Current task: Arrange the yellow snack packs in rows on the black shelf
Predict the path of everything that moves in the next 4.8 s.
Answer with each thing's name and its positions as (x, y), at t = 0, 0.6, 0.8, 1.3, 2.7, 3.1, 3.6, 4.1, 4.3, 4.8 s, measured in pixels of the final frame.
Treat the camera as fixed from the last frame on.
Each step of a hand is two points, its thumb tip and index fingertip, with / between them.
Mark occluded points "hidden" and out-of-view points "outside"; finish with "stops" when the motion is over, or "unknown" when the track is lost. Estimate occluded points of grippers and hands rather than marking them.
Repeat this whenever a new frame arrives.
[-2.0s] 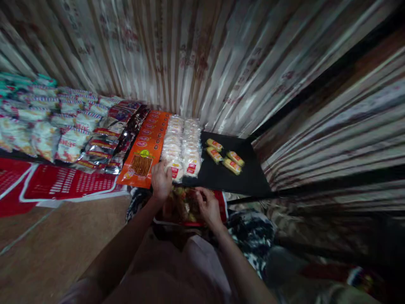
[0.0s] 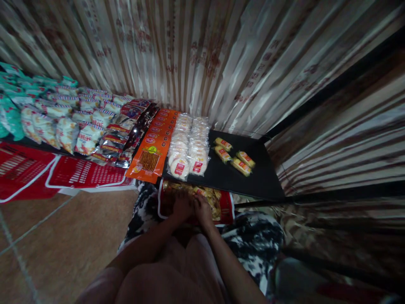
left hand: (192, 202)/(189, 193) (177, 195)/(173, 186) (173, 194)/(172, 184) (171, 197)/(172, 188) (177, 203)/(182, 199) unknown
right hand: (197, 201)/(193, 196) (189, 200)/(185, 192) (181, 194)/(175, 184) (183, 191)/(178, 187) (178, 196)/(176, 196) (183, 196)/(181, 188) (183, 196)/(182, 188) (183, 197)/(180, 189) (184, 197)/(181, 190) (194, 198)/(189, 188)

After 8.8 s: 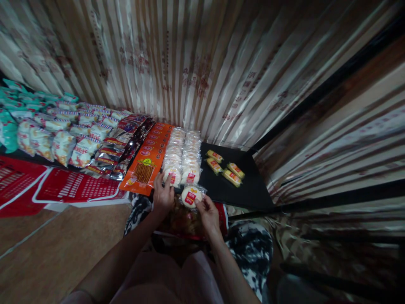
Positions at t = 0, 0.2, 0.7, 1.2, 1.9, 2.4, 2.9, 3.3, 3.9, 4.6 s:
round white rice cracker pack with red label: (191, 197) (192, 188) (191, 183) (191, 183) (190, 181) stops
right hand: (197, 200)/(198, 194) (197, 191)/(198, 186) (198, 185)/(198, 180) (198, 184)/(204, 177) (188, 188)/(192, 176) stops

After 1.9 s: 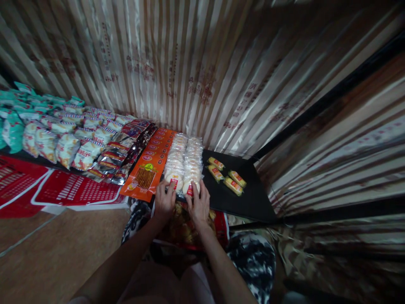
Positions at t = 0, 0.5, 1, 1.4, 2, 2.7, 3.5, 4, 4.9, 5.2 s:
left hand: (175, 191)/(175, 182) (173, 192)/(175, 183) (173, 192)/(175, 182) (173, 192)/(175, 183) (173, 192)/(175, 183) (172, 193)/(175, 184) (164, 201)/(171, 193) (156, 204)/(163, 200) (163, 195)/(170, 192) (168, 197)/(174, 193)
right hand: (189, 195)/(193, 183) (188, 195)/(192, 183) (188, 194)/(192, 182) (188, 194)/(192, 182) (188, 194)/(192, 182) (190, 195)/(193, 182) (193, 194)/(199, 182) stops

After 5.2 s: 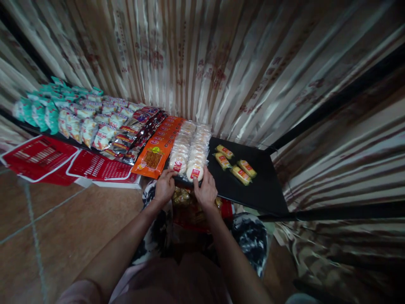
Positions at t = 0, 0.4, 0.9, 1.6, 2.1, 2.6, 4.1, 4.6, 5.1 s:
left hand: (171, 178)/(178, 175) (168, 177)/(173, 171) (170, 179)/(170, 169) (180, 177)/(176, 163) (187, 174)/(182, 161) (189, 170)/(184, 157) (186, 126)/(188, 131) unknown
right hand: (197, 178)/(205, 167) (197, 178)/(205, 167) (197, 178)/(204, 167) (202, 177)/(215, 168) (199, 176)/(208, 167) (196, 171)/(205, 162) (211, 141)/(212, 141) unknown

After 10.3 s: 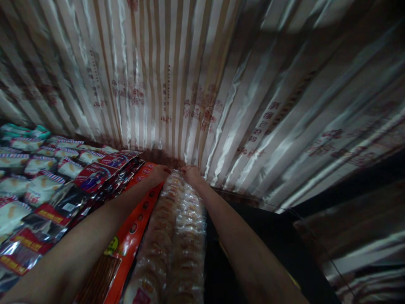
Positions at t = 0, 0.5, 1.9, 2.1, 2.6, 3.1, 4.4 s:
left hand: (167, 174)/(171, 174) (170, 172)/(171, 174) (171, 177)/(170, 178) (171, 177)/(170, 179) (169, 175)/(168, 179) (168, 171)/(169, 174) (165, 179)/(163, 179)
right hand: (182, 173)/(180, 172) (182, 173)/(179, 173) (179, 180)/(177, 178) (178, 177)/(177, 180) (178, 178)/(176, 179) (181, 175)/(182, 177) (179, 181)/(179, 183)

